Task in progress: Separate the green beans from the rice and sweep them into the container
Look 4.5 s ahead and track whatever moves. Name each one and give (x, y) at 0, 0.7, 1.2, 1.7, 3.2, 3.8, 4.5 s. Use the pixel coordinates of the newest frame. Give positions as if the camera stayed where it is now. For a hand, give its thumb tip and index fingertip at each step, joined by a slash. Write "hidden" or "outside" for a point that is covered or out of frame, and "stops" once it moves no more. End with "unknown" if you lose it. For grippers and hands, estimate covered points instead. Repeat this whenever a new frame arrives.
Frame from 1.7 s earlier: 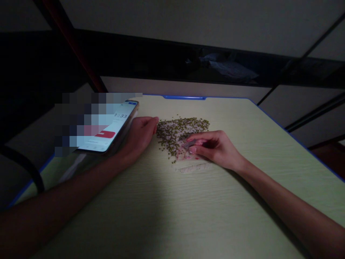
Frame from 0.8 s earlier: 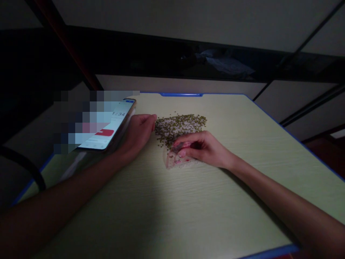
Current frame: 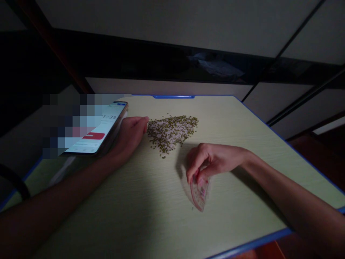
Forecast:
clear pink plastic protractor: (199, 193) (190, 215) (222, 206) (199, 142) (250, 215) (251, 189) (253, 191)
small batch of white rice: (197, 187) (214, 201) (230, 207) (228, 192) (257, 224) (257, 220) (257, 220)
left hand: (147, 119)/(144, 132) (148, 119)/(145, 132) (148, 119)/(145, 132) (147, 119)/(144, 131) (148, 118)/(147, 129) (152, 123)/(150, 133) (160, 173)/(150, 190)
right hand: (197, 187)/(188, 188) (190, 208)/(180, 212) (219, 202)/(209, 205) (199, 140)/(194, 134) (248, 212)/(233, 199) (255, 190)/(243, 178) (259, 191)/(242, 179)

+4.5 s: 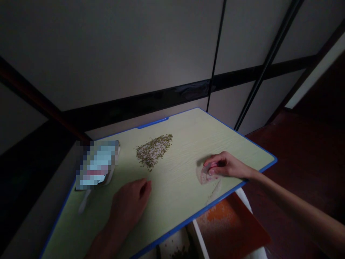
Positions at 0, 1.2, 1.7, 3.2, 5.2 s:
clear pink plastic protractor: (209, 174) (209, 173) (215, 181) (221, 185) (210, 190)
small batch of white rice: (215, 191) (215, 191) (216, 192) (217, 196) (214, 201)
left hand: (148, 182)/(145, 195) (131, 155)/(128, 167) (133, 154)/(131, 166) unknown
right hand: (209, 173)/(203, 169) (209, 173)/(205, 168) (217, 178)/(211, 174) (222, 182)/(214, 177) (210, 189)/(202, 182)

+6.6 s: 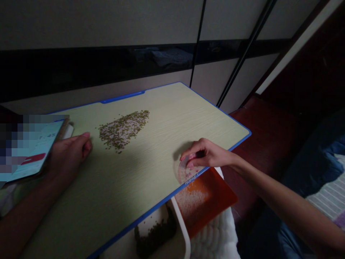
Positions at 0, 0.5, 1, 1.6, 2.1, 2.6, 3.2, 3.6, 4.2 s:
clear pink plastic protractor: (187, 170) (187, 171) (189, 170) (187, 168) (157, 118) (154, 109) (152, 108) (157, 114) (157, 114)
right hand: (187, 168)/(180, 163) (188, 168)/(181, 164) (190, 170)/(183, 167) (188, 164)/(184, 161) (152, 112)/(156, 113) (152, 101)/(159, 107) (150, 99)/(159, 105) (156, 105)/(164, 111) (156, 105)/(165, 111)

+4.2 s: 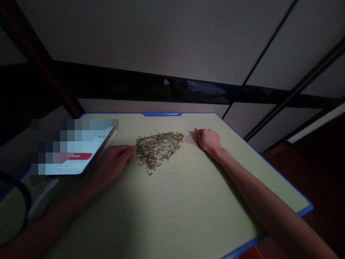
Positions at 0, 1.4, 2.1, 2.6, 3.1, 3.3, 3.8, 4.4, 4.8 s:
clear pink plastic protractor: (192, 138) (186, 141) (186, 143) (188, 143) (186, 145) (185, 145) (184, 147) (182, 149) (181, 152)
right hand: (196, 130)/(199, 138) (189, 133)/(193, 139) (190, 134)/(194, 141) (193, 135)/(197, 142) (190, 135)/(194, 142) (189, 136)/(192, 143) (187, 137)/(191, 143) (185, 139)/(190, 146) (184, 141)/(189, 148)

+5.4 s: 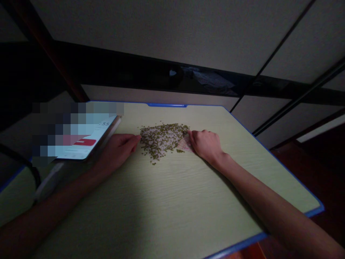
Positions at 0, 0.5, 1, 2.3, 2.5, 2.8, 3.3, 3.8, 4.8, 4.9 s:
clear pink plastic protractor: (185, 144) (187, 142) (187, 140) (183, 143) (183, 143) (184, 144) (181, 145) (181, 147) (177, 150) (176, 150)
small batch of green mung beans: (180, 151) (180, 151) (180, 151) (180, 151) (180, 151) (180, 151) (180, 151) (180, 155) (178, 158) (178, 158)
right hand: (189, 133)/(193, 141) (192, 132)/(196, 139) (192, 130)/(195, 138) (188, 131)/(192, 138) (188, 130)/(192, 138) (188, 132)/(192, 140) (186, 133)/(190, 140) (185, 134)/(190, 142) (179, 136)/(185, 144) (178, 136)/(184, 145)

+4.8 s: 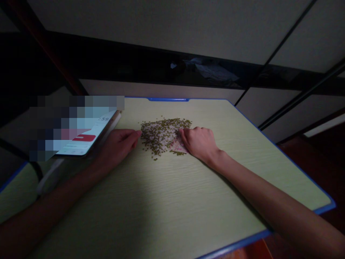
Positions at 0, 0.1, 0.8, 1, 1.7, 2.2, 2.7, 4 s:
clear pink plastic protractor: (178, 145) (177, 145) (174, 146) (173, 146) (171, 148) (169, 151) (167, 161) (155, 207)
small batch of green mung beans: (180, 153) (179, 153) (178, 154) (177, 154) (176, 157) (174, 159) (172, 171) (158, 252)
right hand: (180, 131)/(186, 139) (180, 131)/(186, 140) (176, 131)/(183, 139) (175, 131)/(182, 139) (172, 132)/(179, 140) (171, 135)/(179, 142) (167, 144)/(175, 152) (153, 184)/(167, 189)

